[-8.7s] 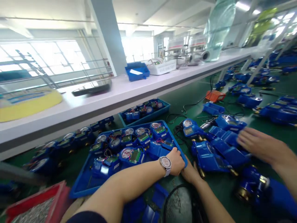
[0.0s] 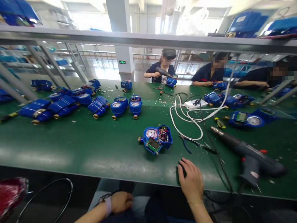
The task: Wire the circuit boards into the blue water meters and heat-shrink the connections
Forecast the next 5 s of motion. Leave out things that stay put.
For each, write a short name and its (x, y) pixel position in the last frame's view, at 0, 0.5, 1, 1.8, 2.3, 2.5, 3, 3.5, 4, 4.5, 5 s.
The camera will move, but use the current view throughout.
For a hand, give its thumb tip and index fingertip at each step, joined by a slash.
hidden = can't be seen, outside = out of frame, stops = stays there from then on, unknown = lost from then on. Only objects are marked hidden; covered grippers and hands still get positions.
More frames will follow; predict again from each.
right hand: (180, 166)/(180, 161) (180, 165)/(179, 161) (180, 164)/(181, 159) (153, 153)/(162, 140) (153, 153)/(162, 139) (153, 153)/(162, 139) (153, 152)/(162, 139) (152, 152)/(162, 141) (152, 151)/(161, 141) (152, 156)/(164, 142) (171, 133)/(170, 128)

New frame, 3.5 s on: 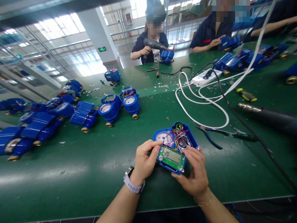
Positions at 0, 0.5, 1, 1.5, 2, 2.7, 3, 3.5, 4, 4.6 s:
open blue water meter with wires: (175, 139) (175, 139) (174, 139) (173, 138) (164, 158) (167, 162) (167, 165) (164, 163) (165, 163) (164, 167)
green LCD circuit board in blue frame: (171, 158) (171, 157) (169, 157) (167, 158) (144, 179) (157, 148) (154, 155) (144, 169) (142, 162) (153, 159)
left hand: (159, 146)/(164, 144) (158, 146)/(164, 143) (159, 149)/(164, 144) (158, 166)/(156, 153) (142, 174)/(144, 166) (131, 164)/(136, 139) (140, 174)/(131, 151) (145, 171)/(136, 151) (142, 175)/(122, 149) (158, 180)/(125, 143)
right hand: (173, 171)/(184, 153) (171, 169)/(182, 154) (175, 179)/(188, 156) (191, 133)/(186, 123) (172, 181)/(176, 159) (167, 164)/(168, 146) (170, 167)/(168, 149) (176, 182)/(174, 172) (157, 183)/(160, 180) (162, 178)/(163, 180)

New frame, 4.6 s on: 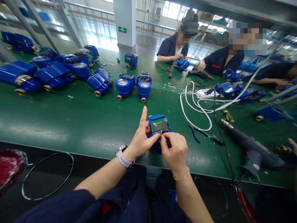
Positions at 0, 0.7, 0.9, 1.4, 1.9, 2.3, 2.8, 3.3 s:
open blue water meter with wires: (159, 139) (160, 139) (159, 138) (158, 136) (161, 135) (165, 138) (171, 135) (175, 133)
green LCD circuit board in blue frame: (159, 125) (160, 123) (161, 122) (162, 120) (161, 122) (157, 121) (163, 120) (169, 119)
left hand: (162, 135)/(143, 108) (162, 129)/(154, 107) (162, 128)/(155, 109) (158, 137)/(159, 136) (163, 135)/(161, 132) (156, 130)/(154, 128) unknown
right hand: (163, 136)/(162, 138) (161, 141)/(162, 135) (156, 139)/(158, 135) (166, 136)/(163, 138) (163, 140)/(162, 136) (216, 153)/(220, 147) (250, 164)/(254, 166) (245, 158)/(243, 159)

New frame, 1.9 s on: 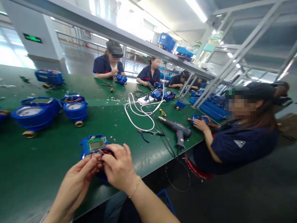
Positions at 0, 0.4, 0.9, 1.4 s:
open blue water meter with wires: (98, 160) (108, 159) (114, 152) (120, 147)
green LCD circuit board in blue frame: (96, 145) (91, 145) (101, 141) (108, 137)
left hand: (99, 158)/(99, 156) (91, 157)/(91, 155) unknown
right hand: (103, 163)/(101, 159) (154, 147)/(155, 140) (180, 140)/(182, 140) (177, 137)/(177, 139)

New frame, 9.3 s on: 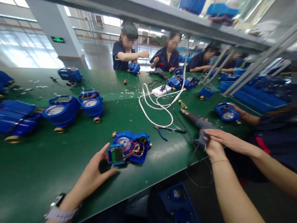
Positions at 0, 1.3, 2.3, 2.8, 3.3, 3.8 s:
open blue water meter with wires: (131, 147) (131, 146) (128, 149) (122, 153) (120, 155) (120, 155)
green LCD circuit board in blue frame: (116, 155) (119, 163) (112, 159) (104, 166) (98, 169) (98, 172)
dark gray heat gun: (202, 126) hidden hidden hidden hidden (166, 143)
left hand: (115, 165)/(108, 143) (119, 177)/(118, 152) (109, 173)/(114, 146) (108, 181)/(118, 180) (110, 176)/(115, 172) (110, 177)/(114, 177)
right hand: (210, 128)/(207, 129) (132, 156)/(131, 164) (123, 171)/(121, 175) (113, 183)/(112, 179) (118, 177)/(117, 178) (116, 178)/(113, 181)

